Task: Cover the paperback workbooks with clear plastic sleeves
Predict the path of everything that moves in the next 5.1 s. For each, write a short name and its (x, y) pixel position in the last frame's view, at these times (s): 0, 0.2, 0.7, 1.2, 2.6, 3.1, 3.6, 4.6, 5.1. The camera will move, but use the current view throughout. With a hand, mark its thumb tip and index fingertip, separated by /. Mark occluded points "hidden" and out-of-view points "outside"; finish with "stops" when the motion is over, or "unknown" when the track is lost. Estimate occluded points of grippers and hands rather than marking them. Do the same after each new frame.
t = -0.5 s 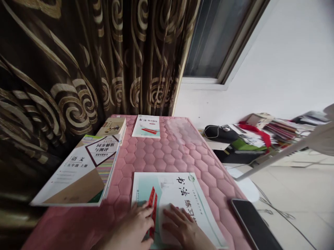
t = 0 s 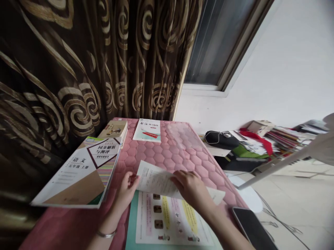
white and teal calligraphy workbook: (175, 208) (173, 195) (168, 192) (172, 198) (169, 201) (171, 206) (171, 198) (170, 194) (168, 190)
clear plastic book sleeve: hidden hidden hidden hidden hidden hidden hidden (168, 162) (165, 155)
left hand: (139, 176)/(136, 178) (139, 168)/(138, 170) (134, 167)/(137, 169) (142, 168)/(136, 166) (141, 171)/(142, 173) (144, 172)/(143, 176) (138, 168)/(139, 171) (135, 159)/(137, 156) (133, 164)/(134, 158)
right hand: (173, 176)/(174, 181) (167, 163)/(164, 155) (153, 171)/(152, 164) (202, 170)/(203, 171) (201, 177)/(201, 178) (212, 207)/(202, 195) (175, 186)/(170, 176) (143, 176)/(144, 166) (147, 164)/(145, 157)

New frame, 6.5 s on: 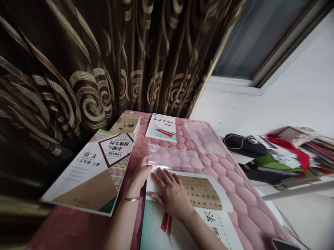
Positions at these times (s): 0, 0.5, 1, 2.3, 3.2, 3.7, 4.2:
white and teal calligraphy workbook: (188, 210) (188, 208) (182, 205) (183, 203) (184, 201) (181, 200) (184, 200)
clear plastic book sleeve: (175, 160) (174, 158) (175, 159) (176, 157) (176, 155) (175, 156) (181, 151)
left hand: (152, 168)/(153, 157) (151, 165)/(152, 161) (146, 165)/(147, 164) (147, 164)/(143, 161) (147, 162)/(145, 157) unknown
right hand: (151, 194)/(152, 173) (152, 187)/(154, 169) (206, 179)/(203, 176) (208, 175)/(203, 173) (210, 171)/(209, 173) (207, 172)/(208, 175) (217, 174)/(216, 179)

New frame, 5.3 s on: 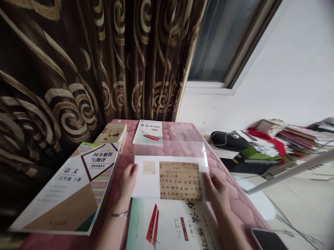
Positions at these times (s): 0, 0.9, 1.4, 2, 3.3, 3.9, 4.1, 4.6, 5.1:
white and teal calligraphy workbook: (171, 201) (170, 199) (171, 197) (171, 195) (172, 194) (171, 193) stops

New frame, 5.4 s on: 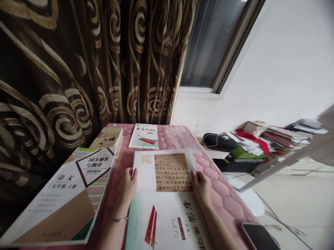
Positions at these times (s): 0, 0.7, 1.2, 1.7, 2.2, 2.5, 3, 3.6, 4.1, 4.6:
clear plastic book sleeve: (164, 158) (159, 163) (159, 164) (160, 165) stops
left hand: (136, 170)/(134, 171) (133, 175)/(134, 168) (164, 172)/(160, 161) (158, 170)/(157, 159) (147, 166)/(140, 156) (147, 165)/(141, 156) (156, 166)/(158, 157) (144, 163)/(138, 156) (140, 181)/(139, 172) (139, 182)/(139, 173)
right hand: (192, 171)/(195, 180) (186, 170)/(186, 167) (186, 170)/(183, 169) (157, 164)/(156, 157) (172, 160)/(175, 155) (171, 160)/(175, 154) (154, 163)/(155, 156) (173, 160)/(177, 155) (163, 162)/(168, 155) (135, 159)/(143, 155)

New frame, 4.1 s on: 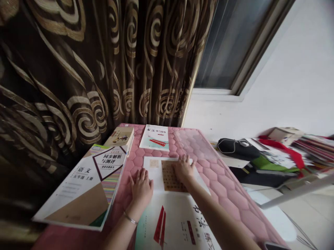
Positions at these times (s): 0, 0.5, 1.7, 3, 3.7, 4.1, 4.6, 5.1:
clear plastic book sleeve: (170, 168) (171, 168) (170, 167) (169, 172) (169, 172) (169, 172) (171, 174) (170, 175)
left hand: (149, 181)/(148, 172) (149, 181)/(149, 172) (148, 180)/(148, 172) (203, 188)/(196, 174) (203, 189)/(195, 175) (202, 190)/(196, 175) (175, 178)/(171, 168) (154, 174)/(152, 166)
right hand: (173, 164)/(179, 157) (144, 159)/(153, 155) (166, 169)/(167, 169) (195, 171)/(200, 173) (196, 173)/(201, 175) (192, 162)/(197, 165) (194, 161)/(198, 165) (178, 168)/(178, 163)

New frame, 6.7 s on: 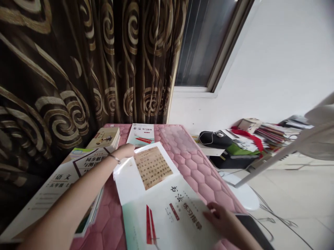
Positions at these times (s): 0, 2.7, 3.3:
white and teal calligraphy workbook: (159, 193) hidden (174, 196)
clear plastic book sleeve: (150, 176) hidden (174, 196)

